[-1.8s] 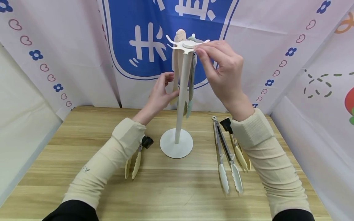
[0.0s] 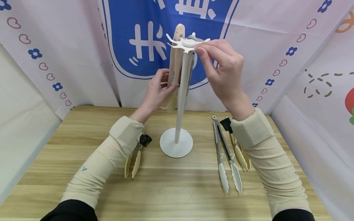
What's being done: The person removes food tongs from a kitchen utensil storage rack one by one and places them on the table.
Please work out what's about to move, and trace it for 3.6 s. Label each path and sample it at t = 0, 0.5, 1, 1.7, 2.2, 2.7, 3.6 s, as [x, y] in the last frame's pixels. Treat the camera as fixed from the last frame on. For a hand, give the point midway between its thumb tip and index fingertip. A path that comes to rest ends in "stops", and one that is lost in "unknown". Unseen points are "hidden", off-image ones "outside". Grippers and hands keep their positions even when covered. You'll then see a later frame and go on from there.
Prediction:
beige plastic tongs: [174, 68] [171, 67] [171, 67] [171, 68] [167, 66] [163, 65] [156, 60]
left hand: [170, 79] [166, 76] [165, 77] [166, 78] [162, 75] [158, 71] [151, 67]

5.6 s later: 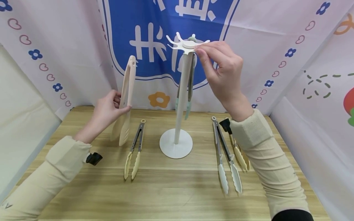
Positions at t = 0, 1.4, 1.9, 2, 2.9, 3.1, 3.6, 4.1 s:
beige plastic tongs: [126, 99] [117, 135] [117, 139] [117, 140] [120, 143] stops
left hand: [122, 102] [115, 131] [114, 135] [115, 136] [118, 138] stops

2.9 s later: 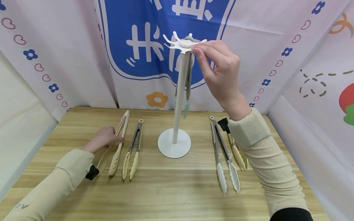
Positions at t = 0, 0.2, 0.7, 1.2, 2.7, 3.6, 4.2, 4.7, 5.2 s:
beige plastic tongs: [117, 144] [117, 144] [119, 144] [119, 144] [117, 162] stops
mint green and steel tongs: [188, 83] [188, 83] [188, 83] [188, 83] [188, 83] [188, 83] [172, 80] [174, 82] [173, 83]
left hand: [116, 139] [116, 139] [117, 141] [117, 141] [157, 98] [166, 89] [169, 89] [172, 90] [171, 93]

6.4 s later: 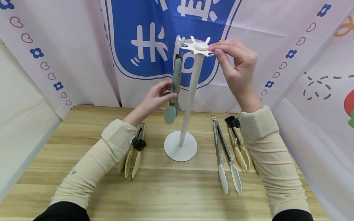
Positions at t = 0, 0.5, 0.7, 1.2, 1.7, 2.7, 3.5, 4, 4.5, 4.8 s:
mint green and steel tongs: [176, 82] [174, 79] [171, 76] [155, 83] [137, 87] [111, 103] [99, 119] [96, 130] [97, 137] [97, 139]
left hand: [173, 91] [171, 87] [168, 86] [153, 89] [134, 93] [108, 104] [98, 117] [95, 127] [98, 136] [98, 138]

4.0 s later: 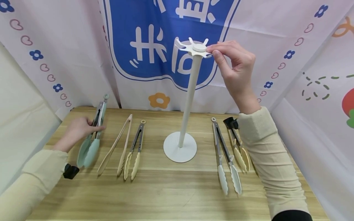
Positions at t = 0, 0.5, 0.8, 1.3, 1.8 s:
mint green and steel tongs: [95, 131] [96, 138] [96, 140] [98, 142] [99, 144]
left hand: [95, 129] [97, 137] [98, 139] [99, 139] [100, 140]

